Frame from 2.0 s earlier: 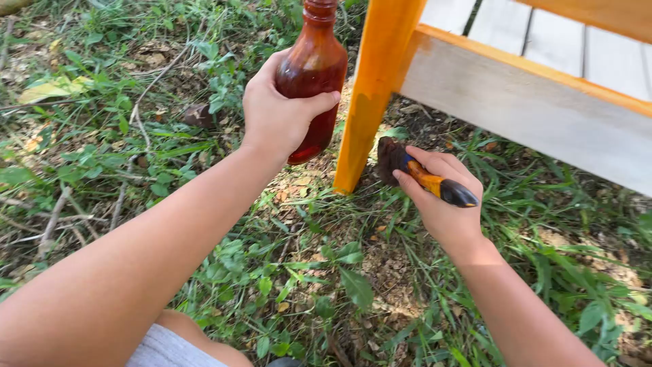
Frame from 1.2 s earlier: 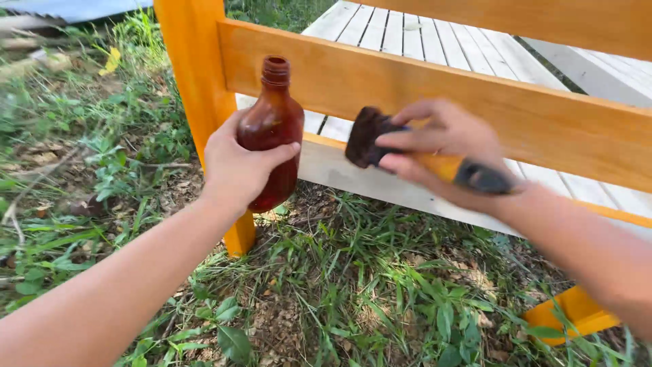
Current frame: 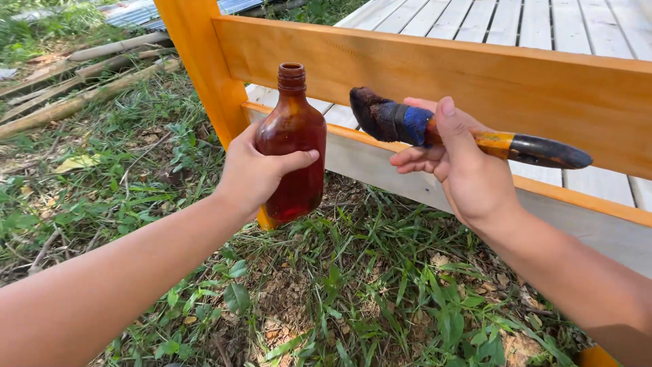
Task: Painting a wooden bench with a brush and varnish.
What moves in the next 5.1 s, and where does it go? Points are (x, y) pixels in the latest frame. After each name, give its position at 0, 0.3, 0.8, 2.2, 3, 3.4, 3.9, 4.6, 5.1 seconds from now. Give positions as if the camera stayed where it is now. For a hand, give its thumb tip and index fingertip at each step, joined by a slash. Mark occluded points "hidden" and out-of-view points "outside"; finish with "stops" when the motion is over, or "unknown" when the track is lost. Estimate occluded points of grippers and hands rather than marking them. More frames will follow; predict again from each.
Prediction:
amber glass varnish bottle: (291, 148) (281, 129) (262, 118) (298, 126) (283, 116) (288, 122) (287, 120) (256, 114) (253, 102)
paintbrush with orange and black handle: (458, 135) (457, 137) (450, 133) (474, 113) (479, 117) (472, 121) (466, 123) (468, 118) (408, 138)
left hand: (312, 157)/(298, 126) (302, 143)/(288, 106) (284, 131)/(269, 90) (317, 140)/(302, 104) (302, 131)/(290, 89) (308, 139)/(291, 94) (307, 136)/(291, 89) (279, 130)/(264, 82) (276, 112)/(258, 72)
right hand: (450, 103)/(404, 105) (440, 108)/(400, 111) (430, 110)/(396, 114) (461, 81)/(428, 96) (474, 85)/(437, 101) (469, 91)/(434, 103) (463, 94)/(429, 109) (468, 88)/(430, 106) (384, 139)/(382, 120)

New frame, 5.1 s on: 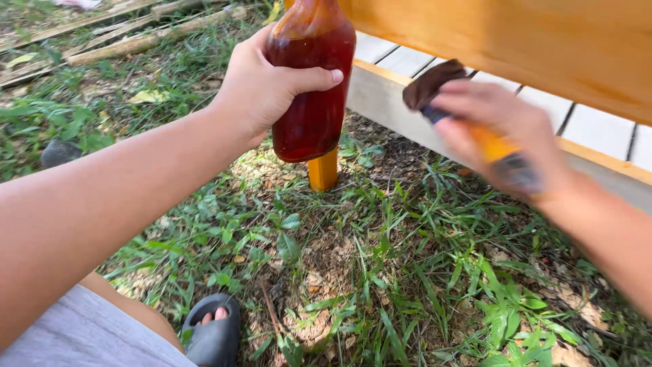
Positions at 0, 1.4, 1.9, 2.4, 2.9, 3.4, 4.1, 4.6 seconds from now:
amber glass varnish bottle: (311, 66) (274, 79) (270, 71) (283, 61) (300, 47) outside outside (346, 1)
paintbrush with orange and black handle: (474, 129) (373, 136) (330, 137) (387, 131) (393, 96) outside (477, 80) outside
left hand: (334, 81)/(320, 34) (288, 98)/(281, 59) (286, 88)/(276, 52) (297, 84)/(289, 43) (311, 73)/(306, 29) unknown
right hand: (445, 127)/(446, 105) (364, 146)/(355, 124) (328, 128)/(309, 117) (377, 138)/(367, 117) (379, 106)/(369, 83) outside (453, 96)/(442, 61) outside

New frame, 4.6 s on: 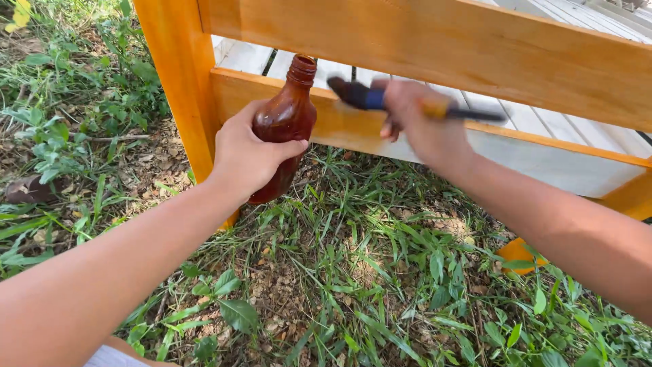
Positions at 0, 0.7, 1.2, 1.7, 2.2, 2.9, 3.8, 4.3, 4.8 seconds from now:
amber glass varnish bottle: (284, 128) (267, 157) (277, 125) (296, 140) (271, 120) (321, 129) (373, 128) (423, 128) (606, 133)
paintbrush with orange and black handle: (410, 103) (403, 145) (423, 111) (402, 104) (323, 176) (508, 198) (462, 166) outside outside
left hand: (303, 146)/(282, 110) (277, 165)/(283, 145) (290, 131)/(294, 113) (317, 153)/(292, 125) (294, 133)/(261, 105) (340, 149)/(315, 116) (393, 143)/(369, 111) (441, 148)/(424, 111) (628, 153)/(605, 115)
right hand: (379, 112)/(372, 95) (392, 115)/(380, 128) (419, 84)/(408, 98) (408, 81)/(399, 96) (317, 178)/(299, 163) (499, 209)/(483, 187) (447, 174)/(439, 155) outside/(651, 189) outside

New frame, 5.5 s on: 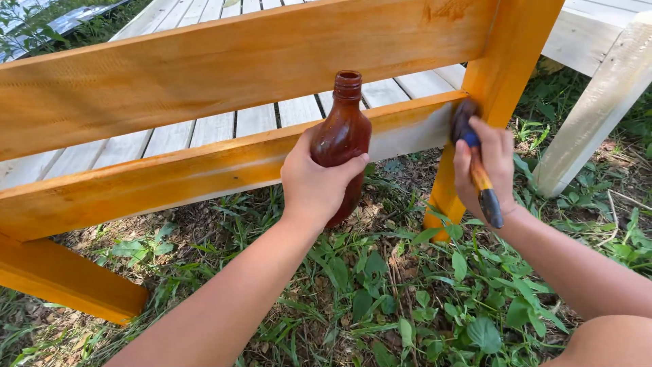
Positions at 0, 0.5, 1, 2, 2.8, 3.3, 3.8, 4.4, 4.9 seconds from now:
amber glass varnish bottle: (340, 148) (338, 151) (326, 155) (304, 140) (309, 154) (312, 156) (303, 153) (327, 158) (276, 165)
paintbrush with orange and black handle: (475, 158) (480, 139) (453, 168) (440, 132) (460, 138) (444, 128) (482, 145) (467, 124) (427, 143)
left hand: (364, 158)/(333, 127) (363, 160)/(335, 130) (351, 163)/(323, 132) (330, 149)/(302, 123) (334, 162)/(307, 134) (337, 166)/(308, 136) (328, 160)/(302, 136) (352, 169)/(326, 143) (301, 171)/(273, 145)
right hand: (458, 145)/(469, 126) (462, 131)/(471, 108) (436, 155)/(453, 135) (429, 124)/(439, 107) (440, 127)/(446, 110) (429, 118)/(448, 101) (468, 128)/(477, 113) (454, 116)/(473, 104) (415, 132)/(438, 113)

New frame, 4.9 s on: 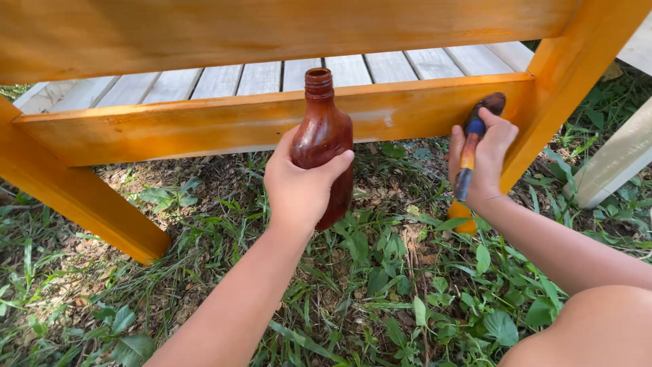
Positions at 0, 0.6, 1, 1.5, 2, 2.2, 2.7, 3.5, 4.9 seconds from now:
amber glass varnish bottle: (322, 146) (124, 149) (85, 156) (103, 152) (116, 166) (106, 169) (105, 170) (154, 163) (41, 171)
paintbrush with orange and black handle: (473, 141) (225, 177) (329, 162) (219, 149) (167, 112) (181, 123) (225, 180) (353, 207) (322, 169)
left hand: (348, 155)/(320, 126) (149, 159)/(115, 132) (106, 167)/(77, 138) (124, 173)/(100, 139) (122, 173)/(117, 144) (114, 171)/(117, 147) (122, 173)/(140, 164) (170, 185)/(148, 151) (69, 187)/(33, 154)
right hand: (461, 128)/(489, 111) (203, 172)/(205, 141) (305, 150)/(316, 130) (181, 149)/(191, 123) (130, 120)/(131, 93) (140, 129)/(145, 106) (197, 162)/(196, 155) (336, 185)/(348, 169) (307, 156)/(322, 141)

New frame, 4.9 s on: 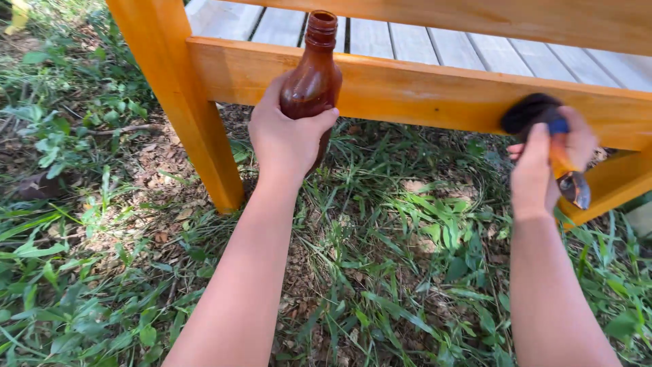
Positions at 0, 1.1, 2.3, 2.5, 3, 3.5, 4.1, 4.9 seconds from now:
amber glass varnish bottle: (310, 92) (284, 68) (437, 105) (532, 140) (640, 177) (596, 155) (521, 102) (533, 117)
paintbrush with orange and black handle: (555, 143) (595, 139) outside outside outside outside outside outside
left hand: (334, 114)/(302, 73) (310, 88)/(280, 51) (455, 131)/(433, 83) (554, 174)/(533, 120) outside/(648, 152) (622, 185)/(582, 133) (548, 126)/(507, 81) (565, 137)/(521, 96)
right hand: (542, 125)/(564, 111) (581, 136)/(614, 115) outside outside outside outside outside outside

